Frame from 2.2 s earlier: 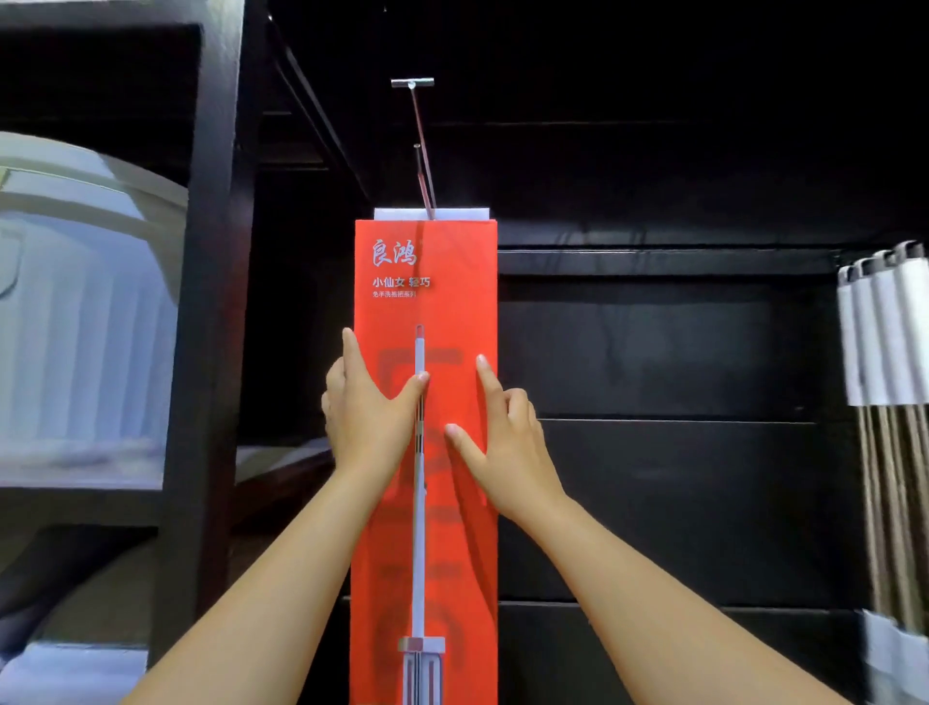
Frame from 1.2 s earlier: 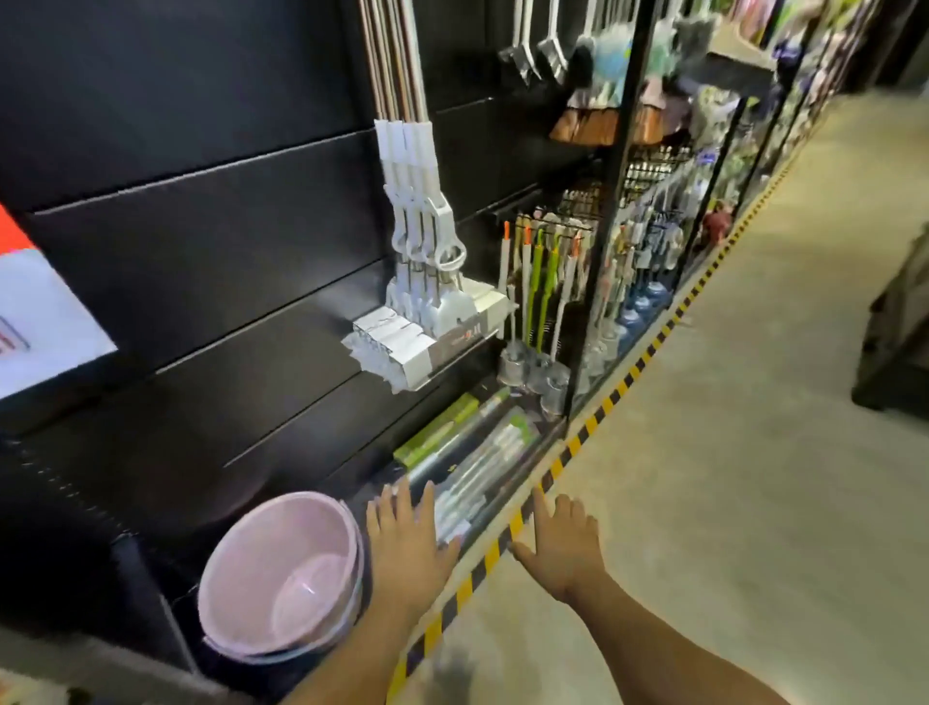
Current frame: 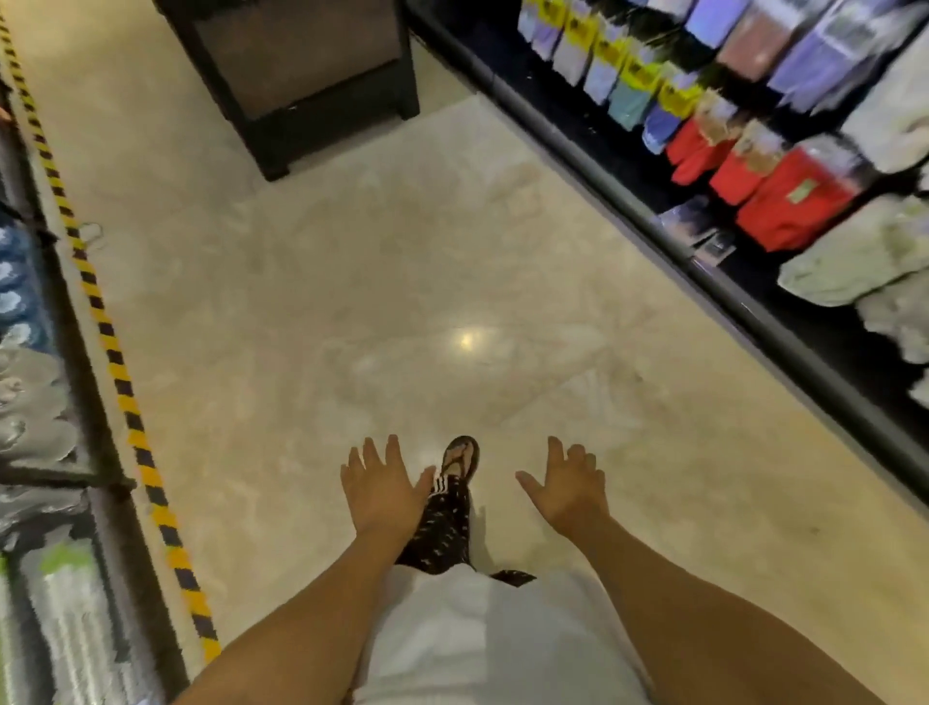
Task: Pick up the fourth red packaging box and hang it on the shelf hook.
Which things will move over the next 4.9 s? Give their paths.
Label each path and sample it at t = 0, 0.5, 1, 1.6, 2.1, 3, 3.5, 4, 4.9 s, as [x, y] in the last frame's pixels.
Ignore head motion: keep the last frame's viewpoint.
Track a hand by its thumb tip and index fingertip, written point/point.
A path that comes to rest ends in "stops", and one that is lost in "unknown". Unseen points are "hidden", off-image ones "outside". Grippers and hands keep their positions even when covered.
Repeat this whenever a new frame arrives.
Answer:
left hand: [431, 459]/[389, 431] [544, 287]/[524, 262] [729, 322]/[713, 290] outside outside outside outside outside outside
right hand: [520, 466]/[554, 436] [609, 318]/[648, 317] [789, 368]/[825, 391] outside outside outside outside outside outside

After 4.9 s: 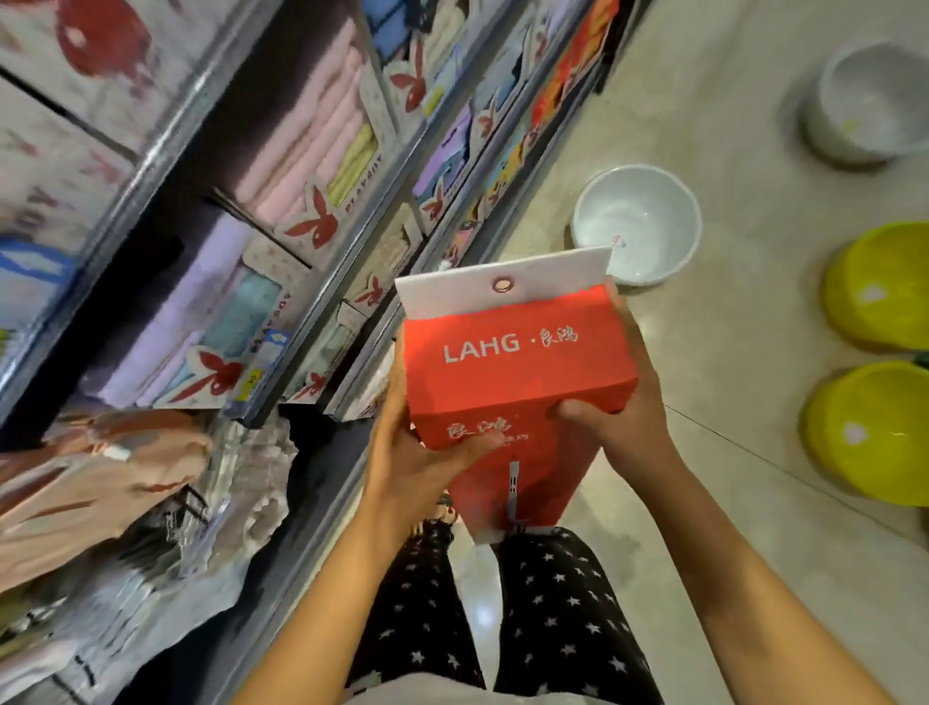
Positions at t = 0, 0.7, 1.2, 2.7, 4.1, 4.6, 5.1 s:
red mop packaging box: [511, 414] outside outside outside hidden hidden hidden
left hand: [504, 434]/[446, 365] outside unknown
right hand: [553, 398]/[588, 304] outside unknown

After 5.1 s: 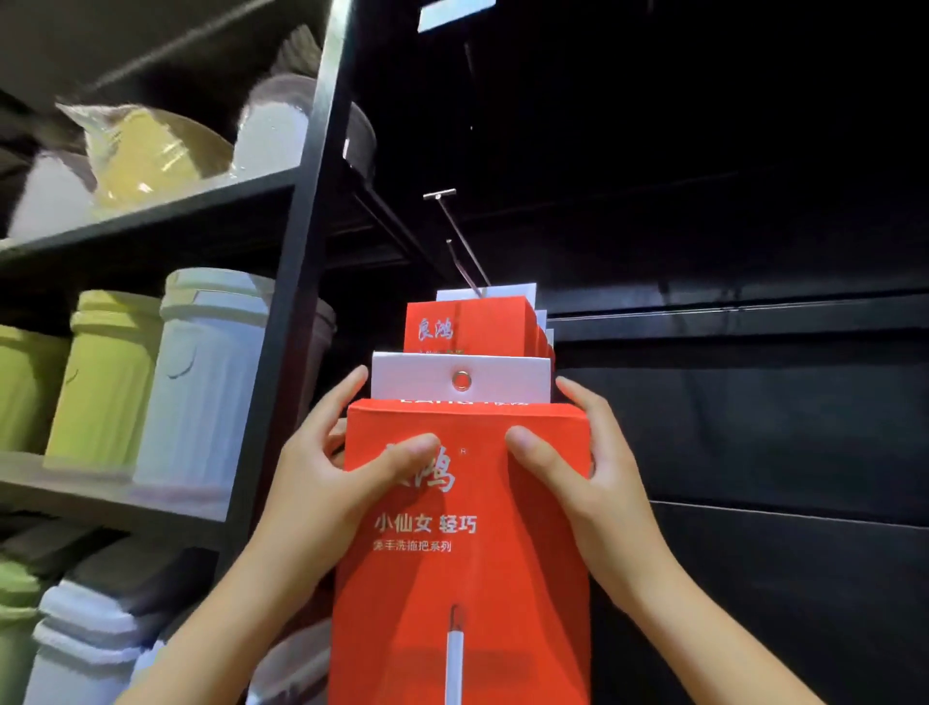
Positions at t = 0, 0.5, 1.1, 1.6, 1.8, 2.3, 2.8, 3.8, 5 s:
red mop packaging box: [462, 581] [408, 445] [422, 361] [437, 379] [442, 394] [428, 462] [416, 528] [412, 548] [429, 548]
left hand: [427, 457]/[368, 354] [385, 286]/[342, 232] [410, 252]/[403, 242] [417, 272]/[416, 273] [424, 284]/[392, 250] [421, 311]/[378, 251] [400, 384]/[394, 363] [392, 406]/[340, 371] [490, 569]/[437, 481]
right hand: [516, 449]/[548, 377] [447, 278]/[477, 249] [453, 237]/[458, 235] [457, 254]/[469, 257] [459, 268]/[498, 261] [467, 290]/[489, 263] [465, 384]/[506, 402] [447, 439]/[510, 441] [538, 572]/[531, 574]

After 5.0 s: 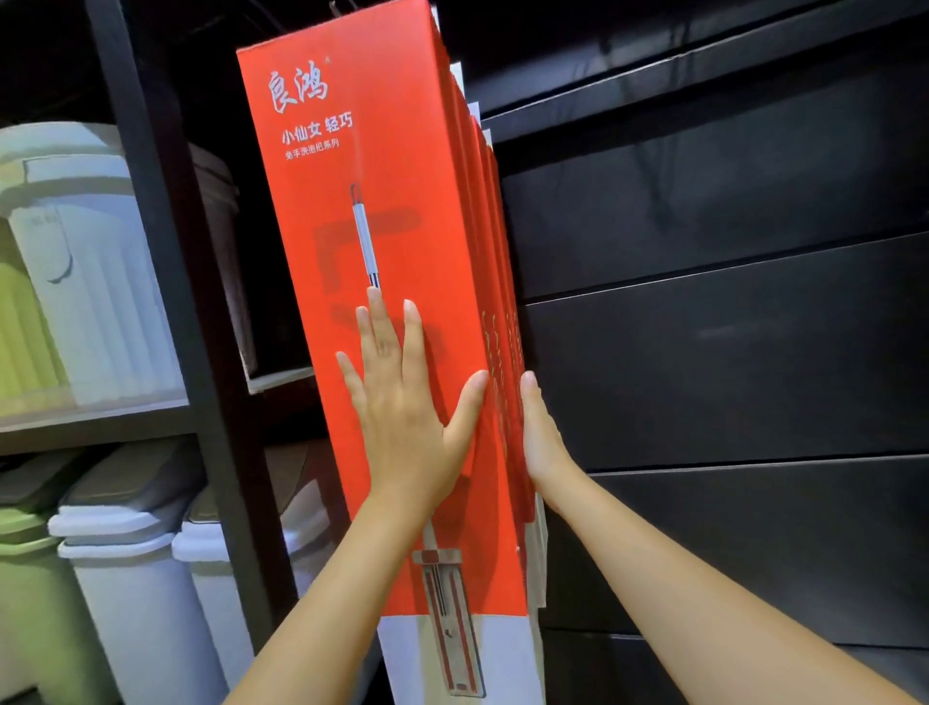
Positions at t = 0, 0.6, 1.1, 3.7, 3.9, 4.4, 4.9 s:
red mop packaging box: [504, 349] [480, 364] [489, 358] [496, 364] stops
red mop packaging box: [414, 371] [395, 372] [398, 378] stops
left hand: [478, 364]/[402, 298] [473, 371]/[396, 316] [477, 375]/[397, 319] unknown
right hand: [521, 365]/[514, 376] [506, 383]/[511, 394] [502, 379]/[507, 392] [520, 404]/[510, 410] [518, 418]/[512, 420] [509, 472]/[513, 457] [495, 531]/[513, 493]

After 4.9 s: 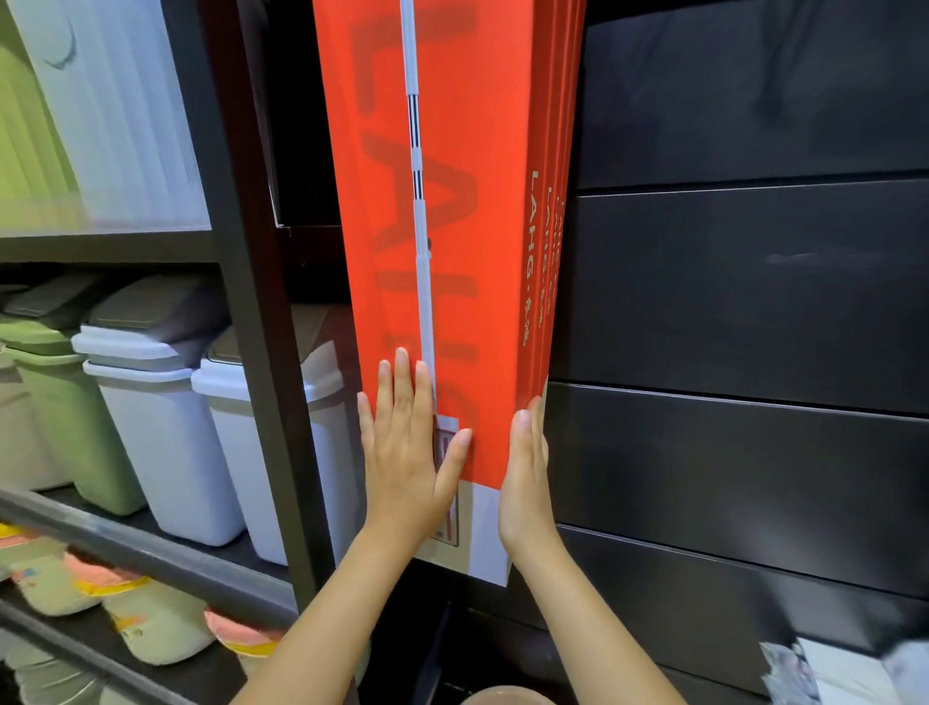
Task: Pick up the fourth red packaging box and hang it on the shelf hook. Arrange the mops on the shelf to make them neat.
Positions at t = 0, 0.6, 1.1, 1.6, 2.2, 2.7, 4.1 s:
red mop packaging box: [546, 240] hidden hidden [557, 260] hidden hidden hidden
red mop packaging box: [438, 233] [431, 232] [434, 283] [434, 283] hidden hidden hidden
bunch of white mops with steel handles: [856, 673] [856, 673] [856, 673] [856, 673] [856, 673] [856, 673] outside
left hand: [463, 418]/[411, 356] [449, 454]/[382, 395] [482, 584]/[439, 501] [753, 596]/[690, 496] outside outside outside
right hand: [518, 408]/[534, 383] [495, 424]/[514, 409] [575, 516]/[594, 511] outside outside outside outside

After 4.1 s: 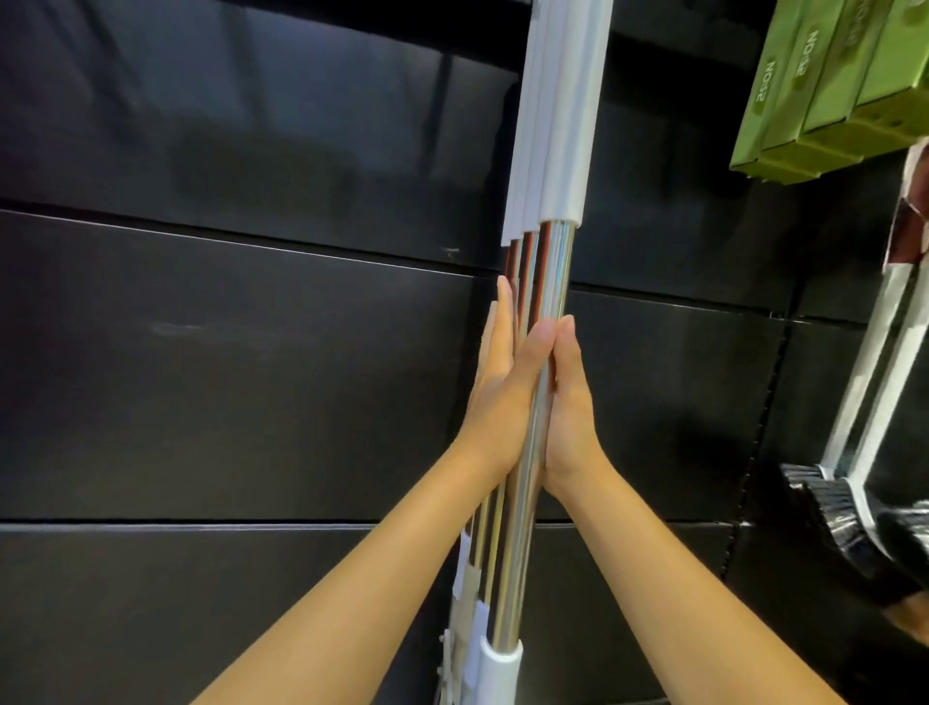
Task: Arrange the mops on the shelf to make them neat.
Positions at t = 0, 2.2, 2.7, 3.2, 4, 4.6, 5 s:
bunch of white mops with steel handles: [505, 523] [479, 601] [473, 611] [466, 611] [452, 674] outside outside
left hand: [551, 313]/[534, 287] [497, 675]/[474, 591] outside/[469, 642] outside/[458, 685] outside outside outside
right hand: [554, 328]/[516, 304] [495, 683]/[478, 622] [487, 696]/[482, 624] outside/[484, 692] outside outside outside

